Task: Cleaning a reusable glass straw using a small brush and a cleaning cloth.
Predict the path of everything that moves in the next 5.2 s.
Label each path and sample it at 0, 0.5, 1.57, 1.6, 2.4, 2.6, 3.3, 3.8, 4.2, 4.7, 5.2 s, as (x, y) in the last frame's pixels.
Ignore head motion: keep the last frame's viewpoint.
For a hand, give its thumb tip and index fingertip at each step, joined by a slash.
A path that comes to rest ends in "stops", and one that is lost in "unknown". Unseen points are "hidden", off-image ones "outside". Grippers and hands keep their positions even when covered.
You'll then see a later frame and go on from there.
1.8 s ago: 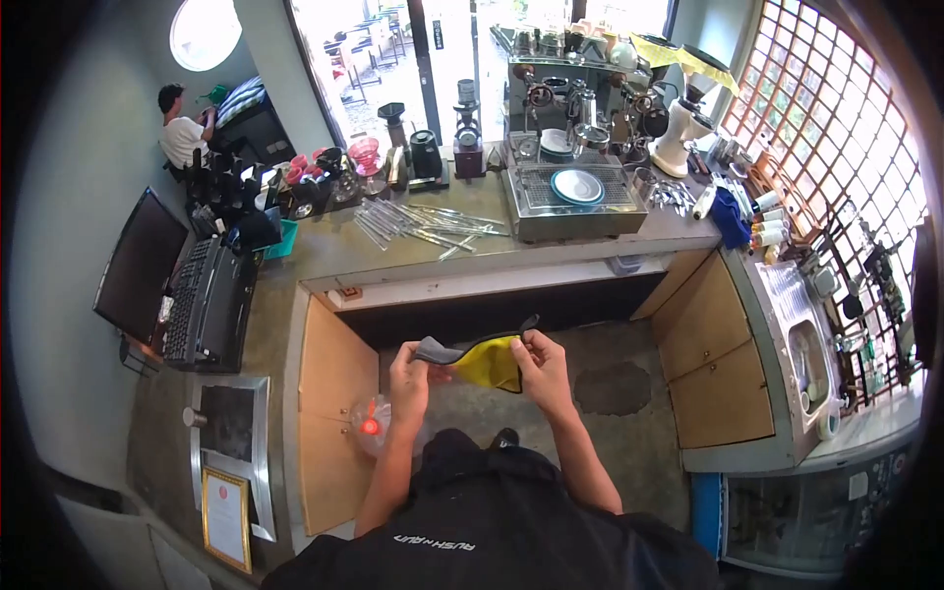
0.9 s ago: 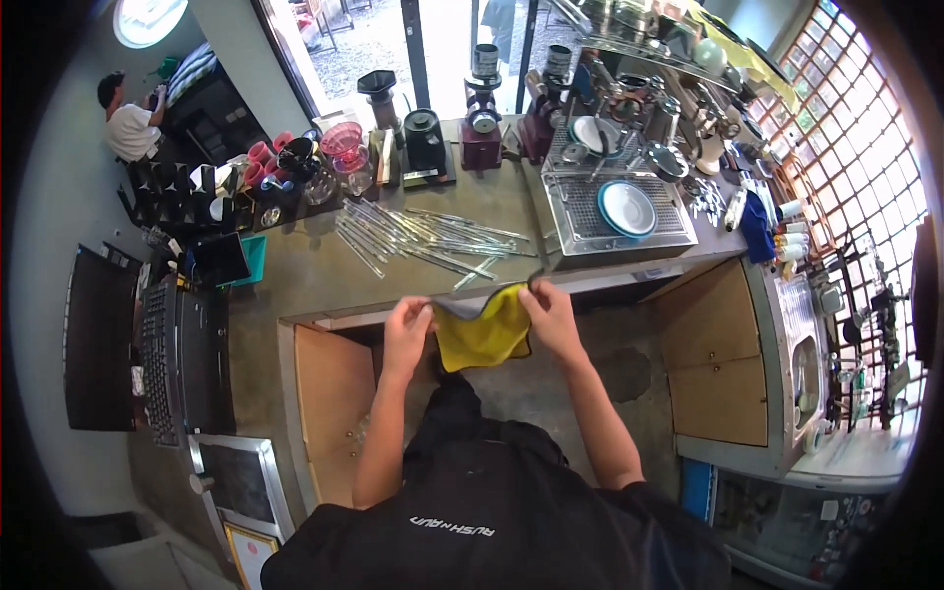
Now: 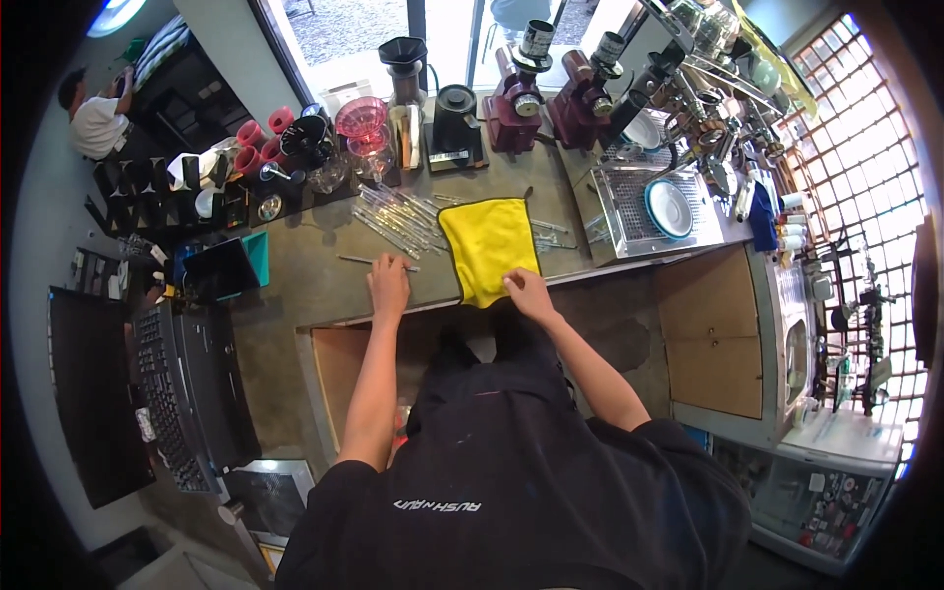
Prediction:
yellow and grey cleaning cloth: (490, 248) (490, 247) (494, 253) (495, 251) (509, 187) (507, 113) (479, 229) stops
clear glass straw: (379, 263) (410, 265) hidden hidden hidden hidden (480, 287) (482, 272) stops
left hand: (402, 271)/(405, 265) (443, 267)/(447, 261) (461, 219)/(458, 208) (464, 217)/(459, 207) (462, 156)/(446, 152) (446, 112)/(446, 96) (458, 295)/(459, 289) (462, 284)/(462, 277) (452, 274)/(453, 266) (451, 287)/(451, 275) (454, 278)/(453, 272)
right hand: (505, 280)/(507, 277) (471, 275)/(473, 276) (502, 210)/(499, 202) (505, 210)/(501, 203) (578, 137)/(576, 131) (599, 128)/(599, 114) (510, 289)/(516, 261) (513, 262)/(514, 258) (516, 262)/(516, 258) (517, 275)/(513, 261) (514, 270)/(513, 256)

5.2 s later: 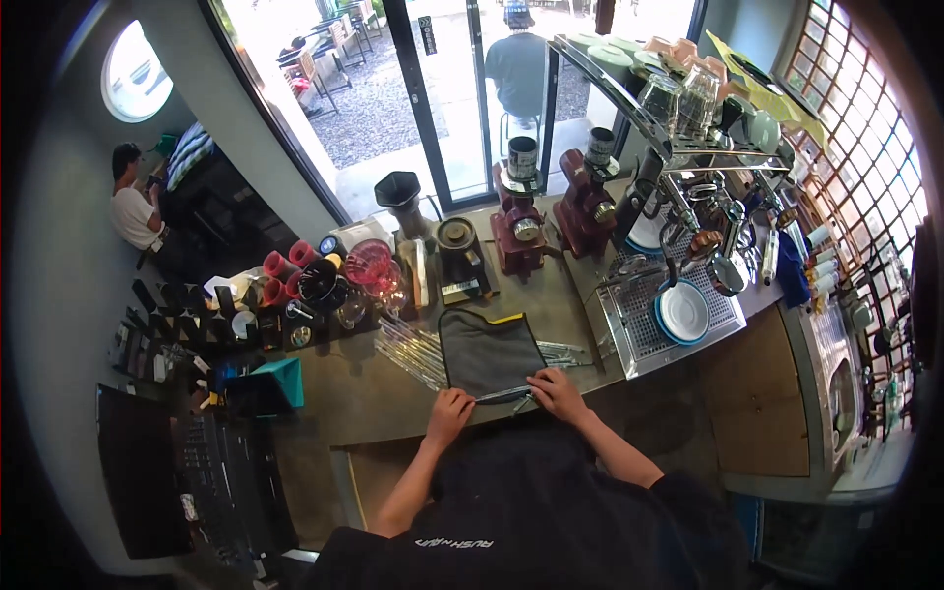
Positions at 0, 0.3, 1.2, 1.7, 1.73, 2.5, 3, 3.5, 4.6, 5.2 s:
clear glass straw: (500, 394) (500, 394) (501, 387) (500, 373) (500, 372) (490, 399) stops

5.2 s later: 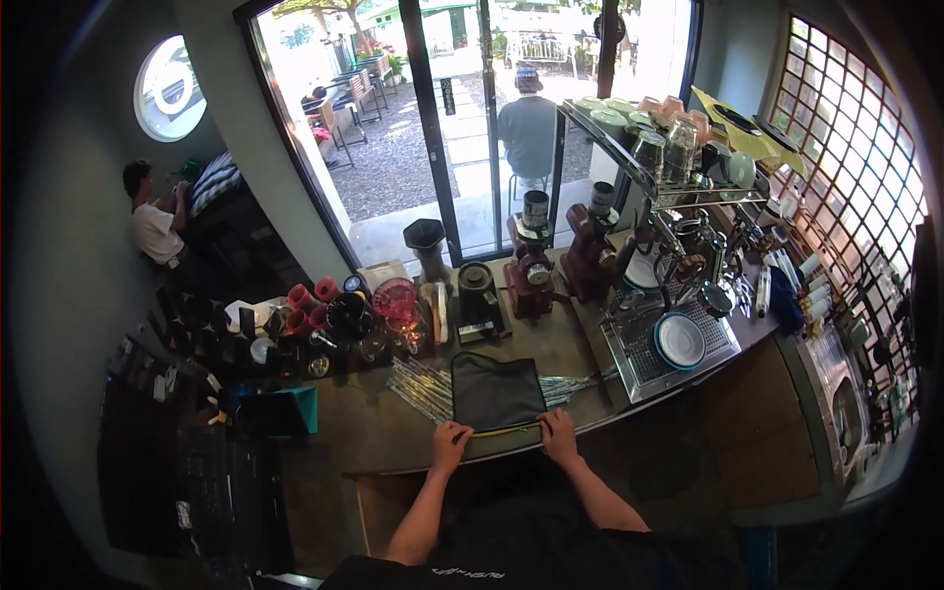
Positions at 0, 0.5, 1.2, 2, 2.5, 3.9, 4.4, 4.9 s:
left hand: (473, 429)/(470, 427) (474, 433)/(473, 429) (473, 433)/(476, 429) (476, 445)/(482, 429) (479, 445)/(486, 432) (481, 436)/(480, 433) (480, 432)/(476, 429) (490, 434)/(493, 422)
right hand: (542, 422)/(540, 417) (540, 432)/(539, 424) (526, 433)/(522, 424) (536, 441)/(526, 427) (542, 436)/(533, 422) (542, 426)/(539, 420) (523, 438)/(519, 426) (524, 443)/(518, 425)

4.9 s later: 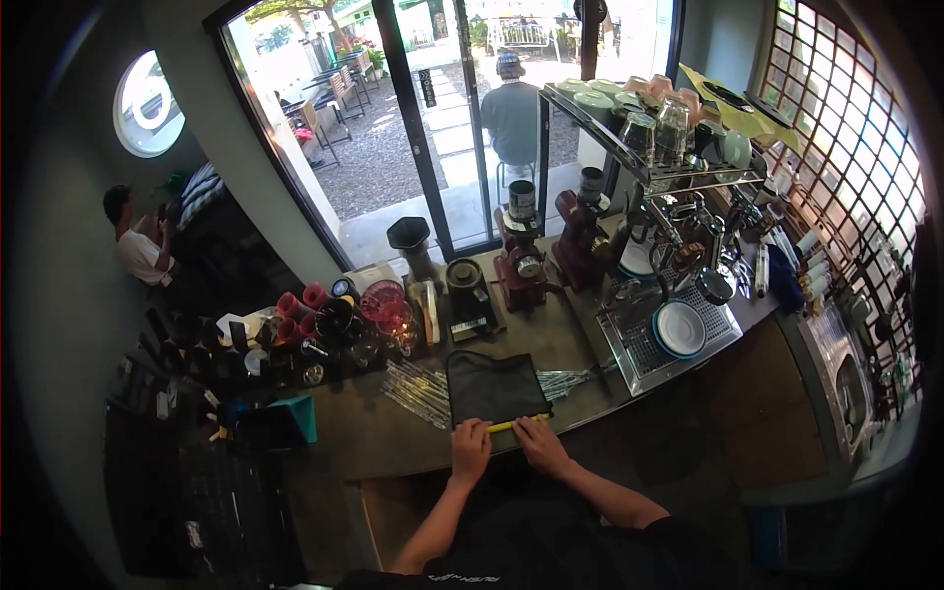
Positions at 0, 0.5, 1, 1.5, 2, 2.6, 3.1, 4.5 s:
yellow and grey cleaning cloth: (496, 391) (494, 390) (495, 390) (494, 389) (493, 387) (489, 383) (510, 331) (609, 461)
left hand: (488, 434)/(490, 422) (505, 442)/(504, 422) (504, 441)/(503, 417) (497, 425)/(502, 415) (498, 419)/(499, 414) (496, 411)/(493, 408) (499, 341)/(493, 331) (595, 445)/(601, 454)
right hand: (523, 441)/(515, 423) (525, 439)/(517, 422) (523, 441)/(517, 422) (521, 428)/(516, 416) (521, 422)/(514, 414) (519, 410)/(514, 402) (528, 332)/(533, 310) (662, 418)/(634, 424)

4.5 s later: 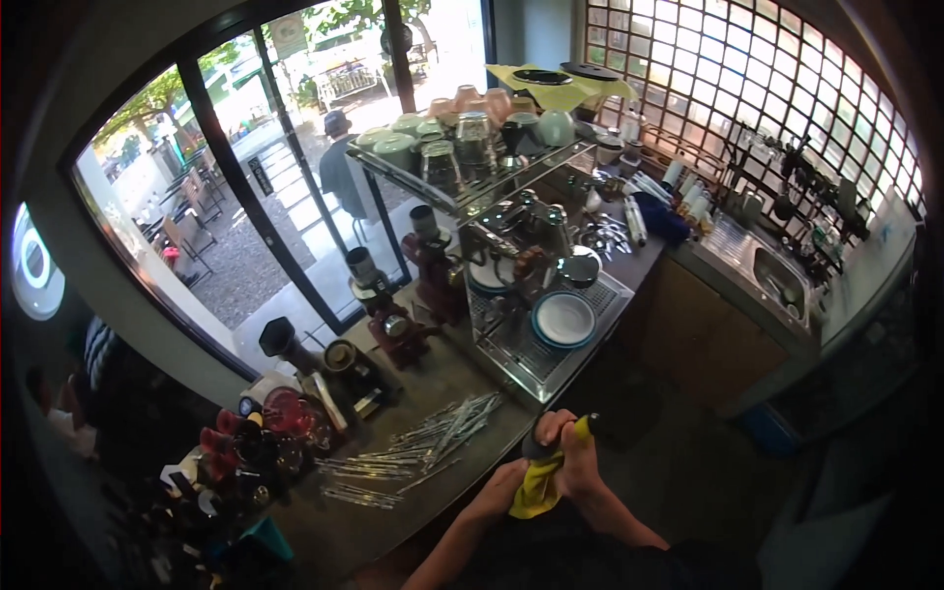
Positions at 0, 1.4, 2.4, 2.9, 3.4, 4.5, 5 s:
yellow and grey cleaning cloth: (546, 475) (754, 376) (771, 294) (780, 308) (774, 327) (744, 475) (744, 504)
left hand: (529, 464)/(541, 467) (743, 384)/(739, 393) (767, 296)/(765, 304) (784, 305)/(780, 299) (773, 311)/(769, 311) (776, 441)/(752, 438) (749, 507)/(738, 500)
right hand: (571, 422)/(548, 437) (772, 355)/(765, 352) (781, 278)/(776, 273) (786, 300)/(777, 301) (777, 323)/(770, 328) (719, 461)/(703, 466) (730, 511)/(723, 523)

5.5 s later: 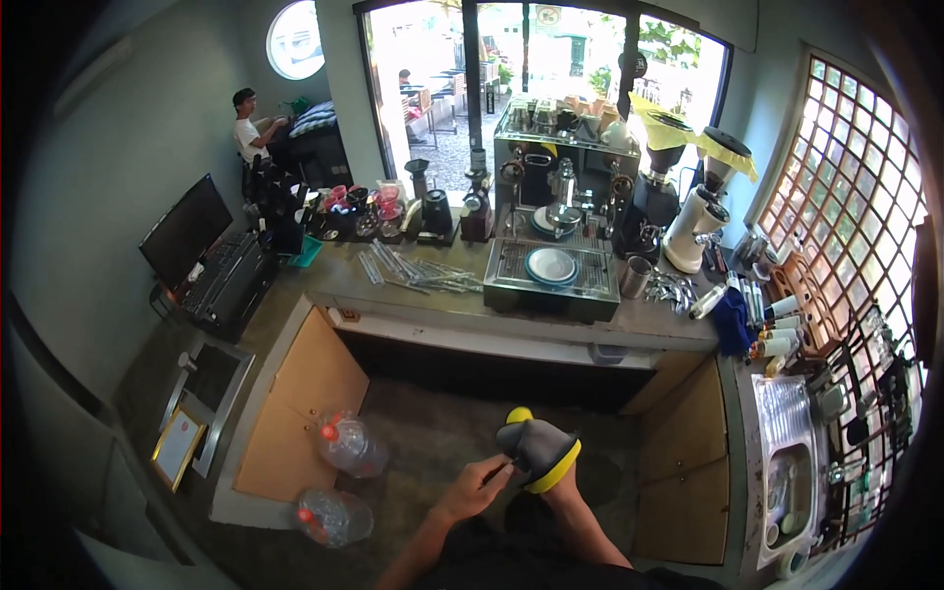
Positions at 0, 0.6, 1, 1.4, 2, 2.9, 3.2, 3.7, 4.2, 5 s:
yellow and grey cleaning cloth: (540, 450) (610, 380) (629, 371) (642, 359) (650, 367) (621, 380) (614, 388) (621, 390) (613, 385) (625, 369)
clear glass straw: (499, 471) (571, 386) (604, 370) (605, 380) (609, 366) (573, 333) (575, 322) (584, 321) (575, 319) (596, 320)
left hand: (511, 467)/(515, 472) (575, 388)/(581, 391) (598, 380)/(602, 384) (588, 392)/(592, 390) (579, 377)/(582, 380) (558, 323)/(554, 318) (597, 355)/(593, 349) (606, 362)/(602, 361) (595, 365)/(591, 362) (603, 362)/(602, 358)
right hand: (521, 446)/(522, 430) (587, 381)/(582, 366) (614, 369)/(615, 356) (639, 341)/(635, 340) (637, 362)/(638, 359) (612, 365)/(612, 380) (602, 377)/(602, 375) (606, 389)/(607, 375) (600, 378)/(599, 373) (611, 372)/(612, 355)

